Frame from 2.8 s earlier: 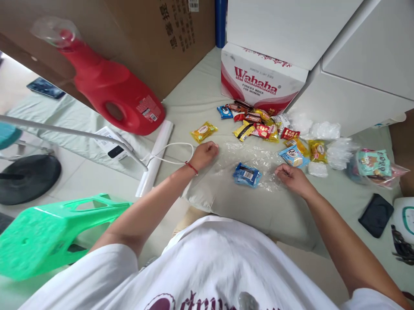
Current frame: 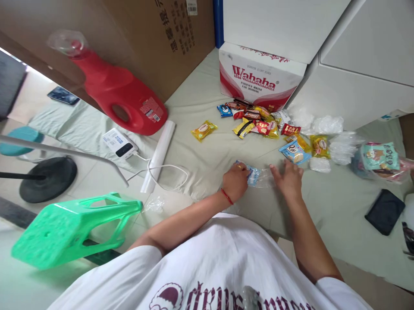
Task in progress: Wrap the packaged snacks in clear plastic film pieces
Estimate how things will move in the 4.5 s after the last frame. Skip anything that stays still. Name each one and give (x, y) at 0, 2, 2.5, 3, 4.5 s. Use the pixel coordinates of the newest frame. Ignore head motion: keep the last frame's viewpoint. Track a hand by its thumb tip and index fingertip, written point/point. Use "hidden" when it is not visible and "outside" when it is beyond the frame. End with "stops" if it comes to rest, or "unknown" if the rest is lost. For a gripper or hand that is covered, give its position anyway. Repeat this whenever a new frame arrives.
dark blue snack packet: (250, 175) (393, 152) (398, 154) (391, 151) hidden
clear plastic film piece: (257, 177) (393, 152) (398, 154) (391, 151) hidden
teal snack pack in clear wrap: (380, 160) (380, 160) (380, 160) (371, 157) (393, 122)
left hand: (243, 176)/(250, 176) (227, 188)/(232, 187) (227, 189)/(232, 187) stops
right hand: (272, 167)/(277, 164) (397, 147)/(404, 159) outside (351, 167)/(387, 153) (330, 165)/(328, 161)

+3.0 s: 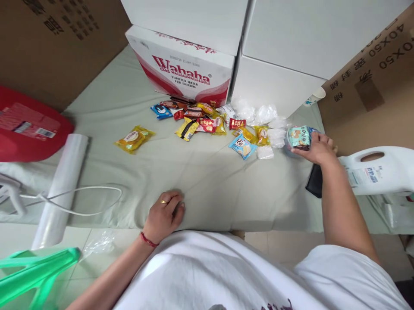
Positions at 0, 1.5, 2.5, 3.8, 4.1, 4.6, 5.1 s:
clear plastic film piece: (265, 152) (265, 152) (207, 183) (195, 181) (199, 176) (190, 175) (200, 180)
teal snack pack in clear wrap: (299, 139) (309, 108) stops
left hand: (181, 204)/(185, 200) (180, 205)/(184, 202) (206, 192)/(206, 191) unknown
right hand: (290, 151)/(311, 133) (274, 152)/(273, 149) (209, 187)/(213, 189) (216, 191)/(219, 187) (218, 187)/(221, 183) (200, 176)/(201, 178) (215, 193)/(219, 191)

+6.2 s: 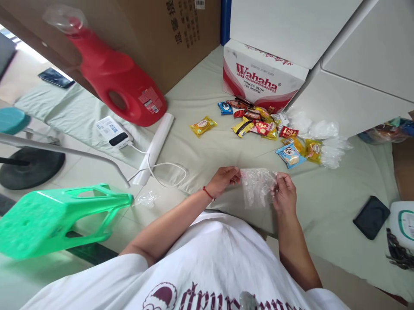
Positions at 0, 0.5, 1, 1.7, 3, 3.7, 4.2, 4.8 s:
clear plastic film piece: (257, 185) (268, 199) (282, 200) (270, 200) (251, 177) (259, 177) (252, 178) (251, 174)
left hand: (241, 167)/(239, 176) (265, 187)/(259, 189) (252, 176)/(249, 179) (262, 179)/(260, 179) (245, 168)/(239, 172) (226, 154)/(222, 159) (226, 153)/(221, 157) (221, 145)/(215, 149)
right hand: (279, 174)/(278, 178) (279, 179)/(276, 182) (294, 183)/(294, 187) (289, 180)/(287, 185) (262, 186)/(267, 170) (299, 210)/(293, 209) (262, 155)/(266, 156) (259, 145)/(265, 148)

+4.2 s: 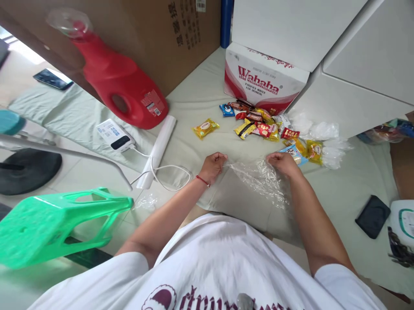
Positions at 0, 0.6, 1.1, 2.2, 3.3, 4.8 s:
clear plastic film piece: (256, 179) (254, 175) (248, 165) (249, 177) (248, 174) (244, 179)
red snack packet: (265, 130) (265, 130) (265, 130) (265, 130) (256, 123) (242, 168)
left hand: (229, 154)/(224, 159) (224, 147)/(218, 151) (211, 147)/(205, 153) (236, 166)/(238, 154) (236, 167)/(238, 155) (233, 164)/(237, 154)
right hand: (265, 156)/(269, 157) (261, 146)/(267, 150) (284, 186)/(281, 188) (288, 199)/(285, 201) (255, 130)/(256, 118) (250, 175)/(245, 159)

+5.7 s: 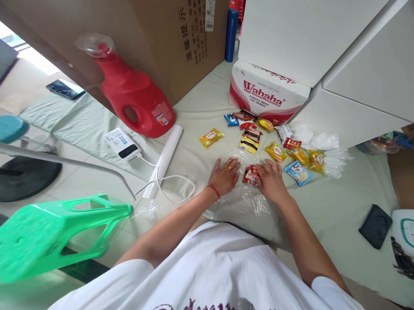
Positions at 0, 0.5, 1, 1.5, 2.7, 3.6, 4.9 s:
red snack packet: (252, 176) (260, 178) (249, 179) (248, 181) (248, 181) (247, 179) (250, 179)
left hand: (239, 173)/(242, 164) (238, 173)/(243, 164) (236, 171)/(240, 162) (220, 208)/(228, 192) (226, 185)/(227, 179) (222, 185)/(227, 178) (235, 173)/(238, 164)
right hand: (254, 177)/(253, 167) (257, 185)/(257, 169) (249, 191)/(249, 170) (267, 215)/(265, 217) (275, 199)/(269, 198) (252, 180)/(251, 174) (252, 201)/(244, 198)

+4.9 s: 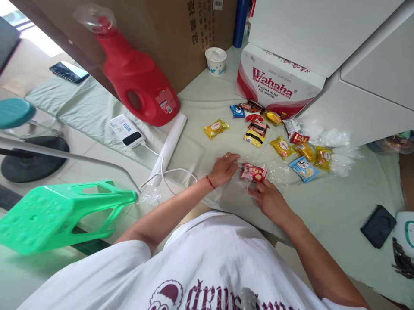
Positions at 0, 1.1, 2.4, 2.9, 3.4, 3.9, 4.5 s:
clear plastic film piece: (256, 176) (250, 167) (249, 169) (250, 173) (253, 171) (243, 174) (246, 179)
red snack packet: (254, 173) (253, 167) (249, 174) (252, 183) (251, 181) (248, 184) (242, 177)
left hand: (239, 166)/(242, 157) (214, 154)/(214, 150) (227, 167)/(226, 172) (247, 182)/(251, 181) (247, 178)/(250, 177) (246, 180)/(246, 183) (233, 173)/(228, 171)
right hand: (254, 195)/(246, 192) (254, 158)/(250, 158) (252, 168)/(249, 167) (248, 170)/(245, 170) (258, 160)/(260, 148) (253, 179)/(243, 174) (250, 188)/(234, 181)

